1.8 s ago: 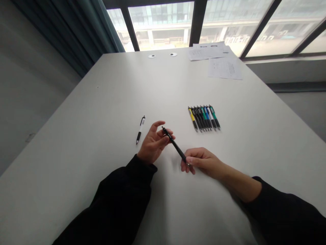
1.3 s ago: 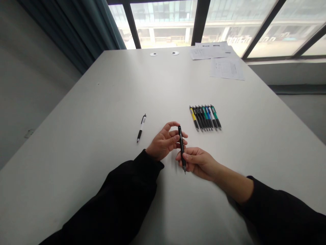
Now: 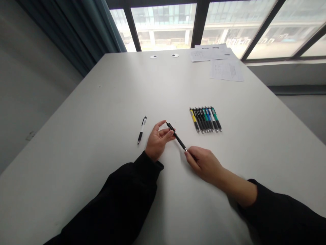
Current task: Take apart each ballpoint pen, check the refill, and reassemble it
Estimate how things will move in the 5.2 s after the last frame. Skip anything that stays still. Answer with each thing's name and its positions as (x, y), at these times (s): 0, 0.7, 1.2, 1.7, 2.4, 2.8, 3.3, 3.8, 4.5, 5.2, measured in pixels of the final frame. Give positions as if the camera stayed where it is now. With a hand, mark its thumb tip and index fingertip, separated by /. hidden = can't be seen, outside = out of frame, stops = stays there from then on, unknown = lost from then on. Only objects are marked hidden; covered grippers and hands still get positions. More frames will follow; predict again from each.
black ballpoint pen: (177, 137) (192, 121) stops
white pen with black grip: (142, 130) (142, 130) (142, 130) (142, 130) (142, 130) (142, 130) (142, 130) (149, 129) (171, 138) (174, 134)
left hand: (175, 130)/(165, 122) (176, 132)/(170, 128) (178, 134)/(171, 129) (178, 135)/(173, 131) (179, 137)/(174, 133) (179, 137)/(174, 134) (177, 137)/(173, 134) (149, 133)/(148, 134) (169, 142)/(163, 138) (165, 137)/(160, 133)
right hand: (187, 153)/(191, 161) (195, 134)/(198, 140) (195, 134)/(198, 140) (193, 137)/(198, 143) (193, 137)/(198, 144) (193, 137)/(198, 144) (193, 137)/(198, 144) (192, 137)/(197, 143) (190, 141)/(190, 140) (193, 136)/(193, 137)

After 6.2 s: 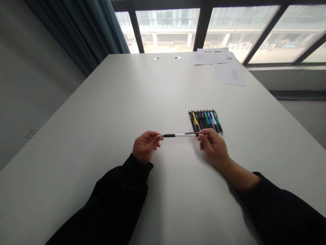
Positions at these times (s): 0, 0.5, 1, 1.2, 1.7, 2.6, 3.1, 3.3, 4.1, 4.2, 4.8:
white pen with black grip: (179, 135) (180, 137) (179, 138) (179, 139) (178, 140) (172, 144) (172, 148) (171, 144) (177, 157) stops
left hand: (162, 135)/(160, 135) (162, 135)/(162, 140) (162, 134)/(161, 144) (162, 134)/(160, 146) (160, 134)/(158, 150) (171, 140)/(171, 137) (171, 144)/(175, 140) (170, 141)/(170, 138) (181, 158)/(182, 164) (180, 157)/(182, 165) (181, 159)/(180, 166)
right hand: (200, 135)/(199, 136) (200, 135)/(200, 142) (200, 135)/(201, 145) (200, 136)/(202, 147) (200, 136)/(203, 149) (176, 168)/(187, 173) (178, 174)/(179, 165) (182, 164)/(180, 156) (185, 151)/(189, 161) (184, 152)/(189, 162) (183, 155)/(184, 159)

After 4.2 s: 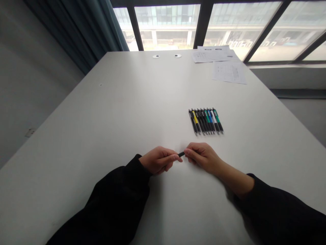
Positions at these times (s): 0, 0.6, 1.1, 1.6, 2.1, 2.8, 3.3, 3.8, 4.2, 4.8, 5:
left hand: (181, 156)/(182, 164) (182, 158)/(180, 165) (181, 156)/(182, 159) (181, 157)/(182, 154) (180, 155)/(181, 154) (180, 155)/(181, 153) (180, 154)/(180, 152) (181, 156)/(181, 154) (180, 160)/(179, 156) stops
right hand: (185, 151)/(189, 161) (183, 154)/(184, 158) (183, 154)/(182, 147) (184, 153)/(185, 152) (184, 154)/(184, 151) (185, 151)/(186, 149) (189, 148)/(186, 147) (186, 155)/(183, 152) (193, 147)/(196, 150) (193, 145)/(192, 145) (193, 146)/(191, 146)

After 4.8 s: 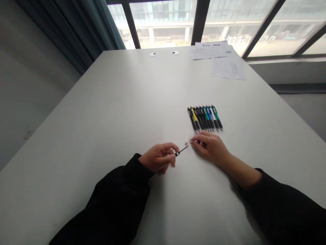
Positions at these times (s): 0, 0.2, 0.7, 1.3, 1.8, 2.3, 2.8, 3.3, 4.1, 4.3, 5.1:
white pen with black grip: (173, 157) (173, 157) (174, 158) (161, 152) (169, 156) (177, 150) (178, 149) (180, 151) stops
left hand: (179, 159)/(178, 154) (179, 158)/(178, 154) (180, 159)/(179, 156) (164, 135)/(162, 133) (168, 140)/(163, 136) (171, 147)/(166, 140) (175, 151)/(168, 146) (174, 151)/(173, 149) (174, 148)/(171, 145) (166, 140)/(164, 140) (157, 143)/(161, 142)
right hand: (192, 142)/(191, 143) (192, 144)/(190, 144) (192, 152)/(185, 149) (193, 151)/(192, 152) (193, 150)/(196, 151) (192, 161)/(193, 157) (192, 156)/(194, 157) (195, 158)/(197, 159) (197, 151)/(201, 154) (201, 142)/(208, 151) (197, 158)/(201, 157)

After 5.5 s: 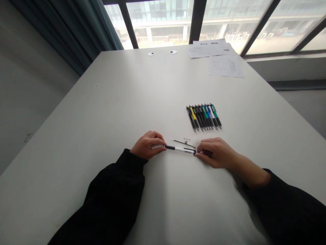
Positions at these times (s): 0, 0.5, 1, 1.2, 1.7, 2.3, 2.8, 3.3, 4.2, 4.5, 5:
white pen with black grip: (180, 149) (172, 149) (163, 163) (160, 162) (161, 160) (162, 161) (166, 161) (171, 163) (174, 161) (181, 164) (185, 162)
thin black ink refill: (184, 144) (184, 144) (184, 144) (187, 139) (192, 144) (191, 144) (188, 149) (185, 154) (189, 148) hidden hidden
left hand: (165, 147)/(166, 145) (162, 137)/(161, 134) (168, 148)/(170, 146) (169, 147)/(172, 147) (175, 148)/(176, 153) (177, 151)/(176, 155) (181, 154)/(178, 158) (184, 154)/(179, 157) (184, 160)/(186, 154) (189, 157)/(192, 156) (191, 160)/(192, 160)
right hand: (197, 156)/(199, 155) (190, 157)/(194, 153) (196, 147)/(196, 148) (198, 144)/(198, 145) (201, 142)/(200, 141) (201, 143)/(199, 141) (196, 149)/(195, 147) (188, 158)/(186, 152) (189, 147)/(191, 149) (192, 142)/(194, 146) (196, 150)/(196, 151)

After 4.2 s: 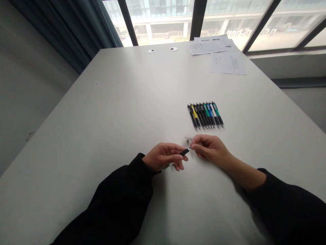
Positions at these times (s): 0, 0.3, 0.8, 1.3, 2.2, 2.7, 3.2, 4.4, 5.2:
white pen with black grip: (175, 160) (182, 163) (187, 161) (187, 158) (181, 156) (181, 157) (181, 157) (181, 161) (179, 159)
small metal pen spring: (188, 138) (188, 138) (188, 138) (188, 138) (189, 136) (196, 139) (196, 140) (193, 147) hidden
left hand: (185, 159)/(187, 153) (190, 156)/(194, 155) (192, 159)/(194, 159) (191, 159)/(189, 158) (183, 151)/(189, 153) (187, 151)/(189, 157) (188, 151)/(188, 158) (188, 154)/(190, 159) (186, 151)/(187, 157)
right hand: (191, 146)/(192, 148) (194, 142)/(195, 145) (198, 150)/(197, 151) (194, 152)/(193, 153) (192, 139)/(193, 140) (202, 137)/(200, 135) (201, 137)/(201, 136) (194, 148)/(194, 147) (192, 140)/(191, 139)

